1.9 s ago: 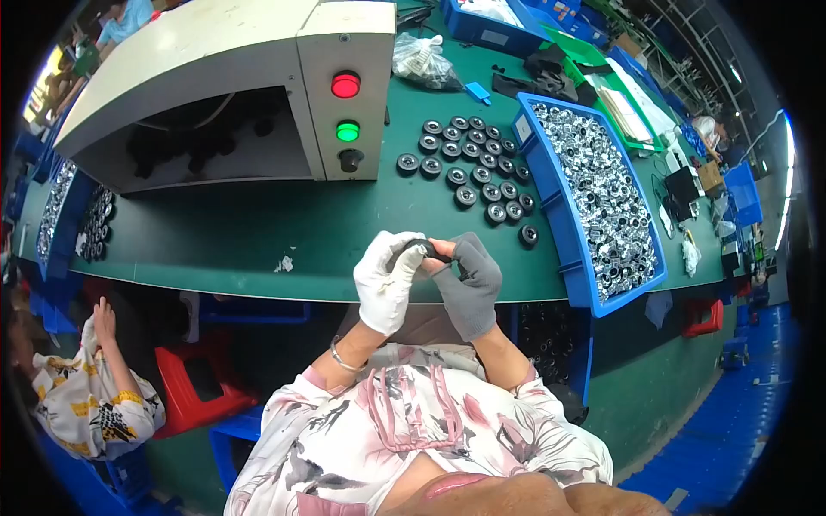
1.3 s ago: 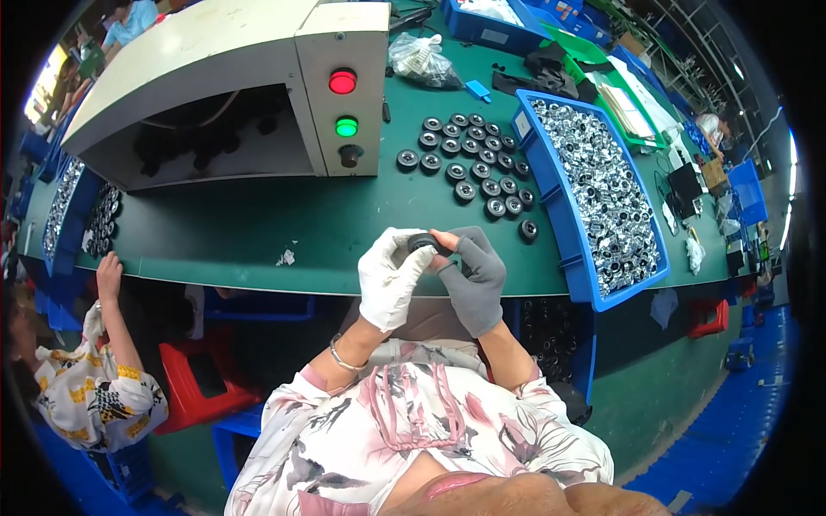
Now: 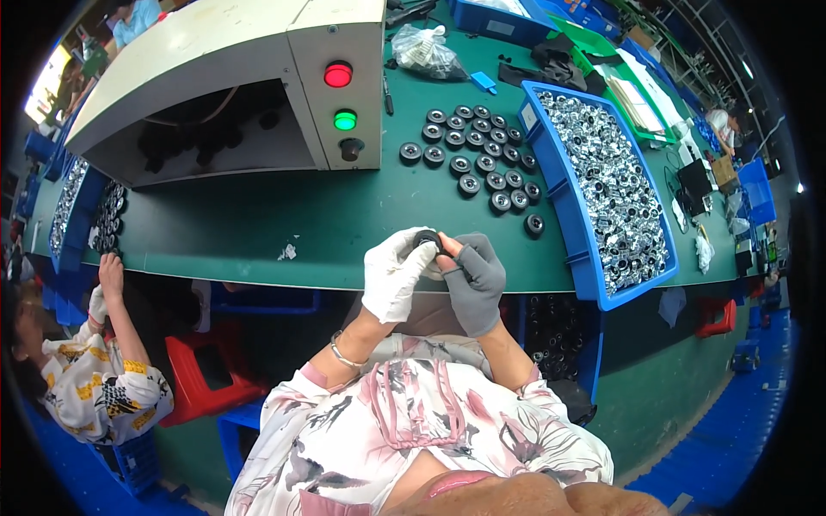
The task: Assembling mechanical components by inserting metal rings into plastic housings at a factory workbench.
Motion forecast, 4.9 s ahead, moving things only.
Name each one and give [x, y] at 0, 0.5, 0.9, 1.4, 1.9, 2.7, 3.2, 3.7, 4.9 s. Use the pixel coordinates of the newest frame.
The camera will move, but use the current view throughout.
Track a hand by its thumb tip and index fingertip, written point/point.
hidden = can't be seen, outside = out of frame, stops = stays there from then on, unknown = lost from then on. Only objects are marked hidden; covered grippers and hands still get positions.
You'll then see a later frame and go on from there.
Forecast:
left hand: [431, 247]/[433, 235] [437, 249]/[432, 234] [434, 244]/[430, 227] [433, 240]/[434, 225] [435, 244]/[425, 209] [430, 245]/[423, 214] [433, 249]/[440, 234] [420, 244]/[437, 233] [438, 252]/[425, 213]
right hand: [441, 260]/[441, 237] [445, 248]/[439, 229] [448, 248]/[443, 225] [449, 242]/[442, 216] [447, 243]/[438, 219] [436, 256]/[432, 217] [432, 257]/[430, 228] [425, 258]/[428, 224] [493, 233]/[499, 197]

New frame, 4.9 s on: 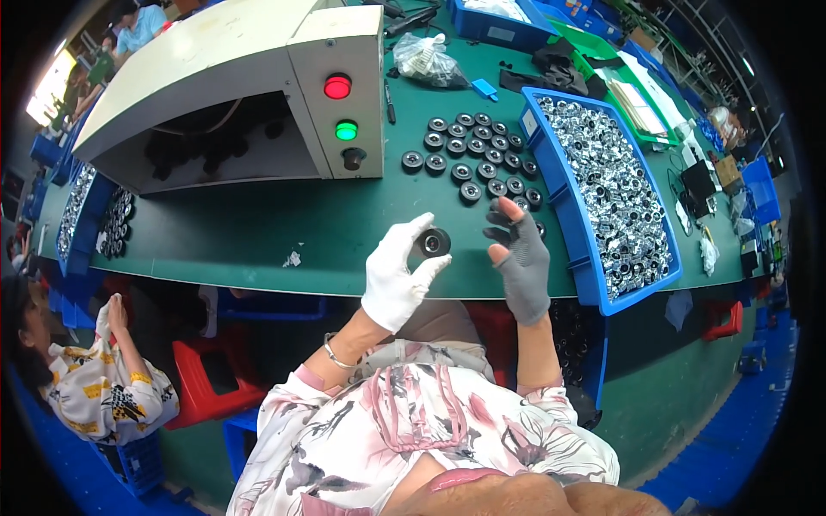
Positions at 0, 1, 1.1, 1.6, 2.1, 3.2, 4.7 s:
black wheel with chrome hub: [434, 243] [442, 181] stops
black round housing: hidden hidden hidden [280, 130] [313, 195] [411, 251] [423, 250]
chrome metal ring: hidden hidden hidden [616, 187] [624, 190] [424, 258] hidden
left hand: [440, 258]/[427, 220] [449, 206]/[438, 171] [441, 228]/[436, 195] [282, 137]/[276, 125] [313, 202]/[317, 197] [415, 268]/[412, 247] [423, 271]/[421, 254]
right hand: [493, 239]/[501, 203] [616, 195]/[617, 190] [626, 183]/[633, 183] [615, 196]/[620, 184] [624, 191]/[623, 182] [420, 262]/[430, 263] [433, 260]/[430, 259]

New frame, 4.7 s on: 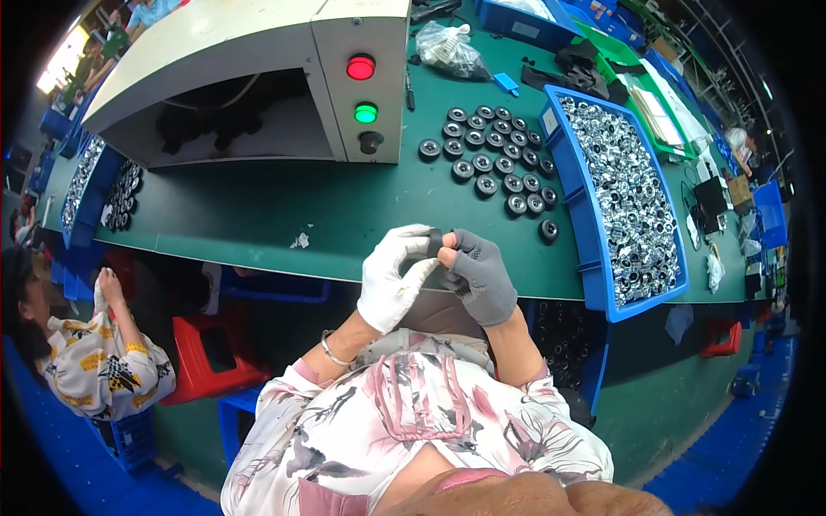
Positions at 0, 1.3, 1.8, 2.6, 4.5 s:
black round housing: [434, 241] [442, 242] [435, 236] [438, 232] [418, 251]
chrome metal ring: hidden hidden [475, 233] [445, 234] [420, 256]
left hand: [432, 262]/[431, 245] [434, 256]/[426, 237] [431, 249]/[432, 221] [430, 238]/[444, 239] [424, 260]/[412, 246]
right hand: [443, 252]/[441, 251] [449, 256]/[450, 262] [472, 239]/[462, 225] [450, 244]/[448, 218] [429, 265]/[428, 245]

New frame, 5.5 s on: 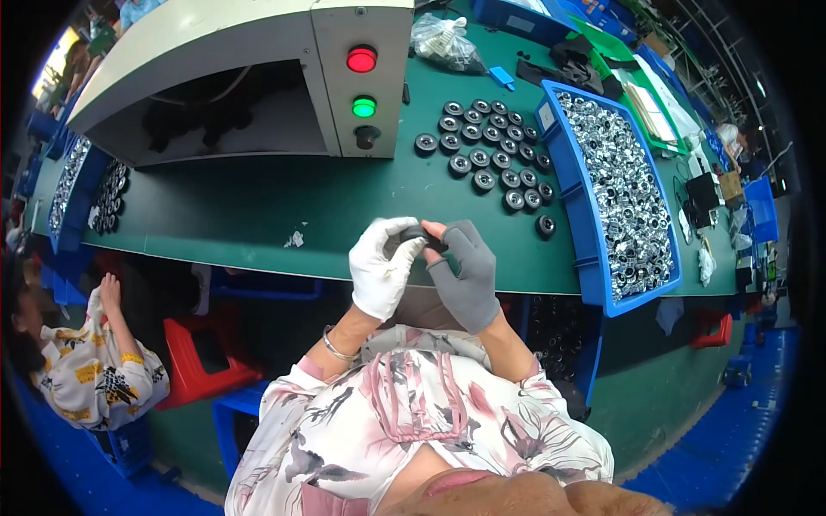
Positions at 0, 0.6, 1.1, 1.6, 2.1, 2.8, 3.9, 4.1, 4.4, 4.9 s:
black round housing: [416, 236] [426, 232] [425, 233] [430, 234] [433, 234] [440, 233] [449, 245] stops
chrome metal ring: [417, 241] [426, 234] [426, 237] [430, 235] [432, 236] [440, 235] [449, 246] stops
left hand: [419, 242]/[415, 226] [426, 240]/[424, 224] [430, 238]/[428, 224] [424, 231]/[425, 215] [432, 237]/[430, 224] [424, 232]/[433, 227] [431, 240]/[440, 243] [434, 235]/[444, 237] [441, 244]/[450, 243] [446, 246]/[450, 227]
right hand: [431, 254]/[428, 228] [441, 246]/[436, 220] [443, 250]/[437, 221] [447, 244]/[442, 224] [454, 239]/[444, 222] [450, 246]/[448, 218] [439, 263]/[449, 231] [442, 261]/[454, 227] [447, 260]/[456, 228] [471, 253]/[480, 216]

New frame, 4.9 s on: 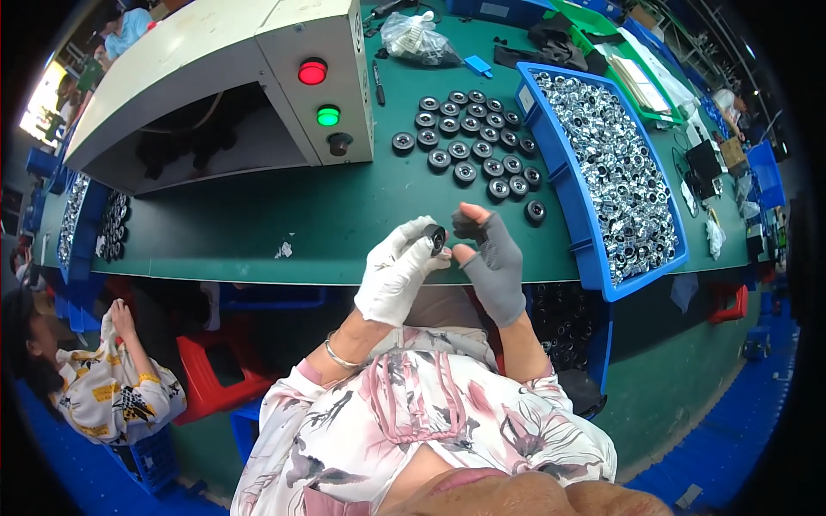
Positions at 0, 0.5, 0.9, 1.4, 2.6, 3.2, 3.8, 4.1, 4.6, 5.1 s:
black round housing: [435, 239] [435, 245] [435, 239] [430, 247] [440, 245] [434, 241] [433, 236] [447, 236] [465, 203] [469, 195]
chrome metal ring: [438, 240] [433, 245] [438, 243] [429, 248] [438, 245] [431, 243] [433, 239] [446, 236] [464, 203] [467, 194]
left hand: [428, 243]/[433, 223] [442, 263]/[432, 225] [434, 253]/[430, 229] [421, 249]/[415, 220] [423, 237]/[440, 234] [419, 234]/[432, 234] [417, 234]/[430, 235] [429, 239]/[437, 230] [299, 239]/[305, 231] [235, 143]/[237, 131]
right hand: [454, 247]/[461, 208] [452, 250]/[451, 224] [446, 247]/[449, 215] [433, 263]/[435, 224] [442, 259]/[437, 224] [435, 256]/[437, 227] [439, 245]/[438, 219] [450, 248]/[453, 213] [463, 216]/[463, 192] [468, 208]/[476, 194]

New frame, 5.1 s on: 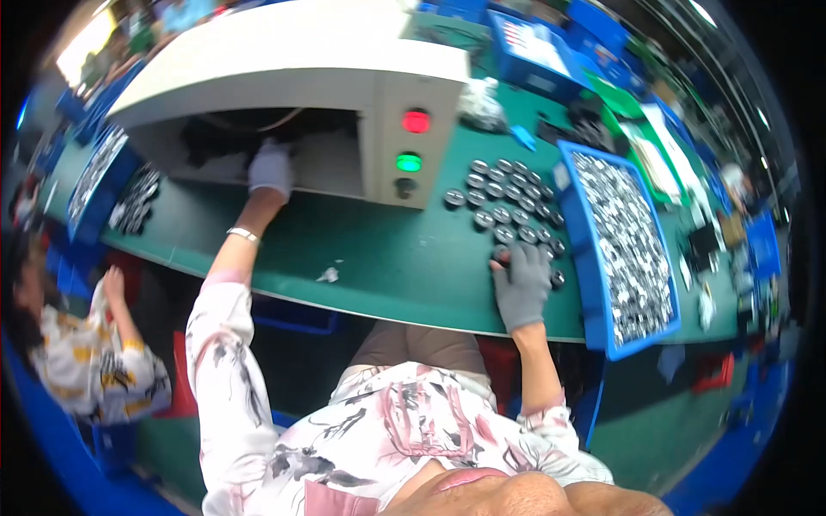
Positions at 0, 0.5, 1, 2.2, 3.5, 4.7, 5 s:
black round housing: hidden [269, 167] [422, 260] [448, 282] [461, 294] [448, 279] [445, 283]
chrome metal ring: hidden hidden [630, 218] [477, 293] [466, 300] [450, 284] [447, 289]
left hand: [281, 158]/[285, 147] [279, 168]/[271, 160] [407, 257]/[418, 259] [440, 284]/[448, 278] [464, 309]/[463, 290] [454, 287]/[450, 261] [449, 294]/[445, 278]
right hand: [496, 267]/[507, 255] [627, 232]/[629, 229] [625, 224]/[623, 219] [472, 303]/[468, 289] [469, 306]/[470, 284] [459, 290]/[462, 268] [456, 298]/[457, 273]

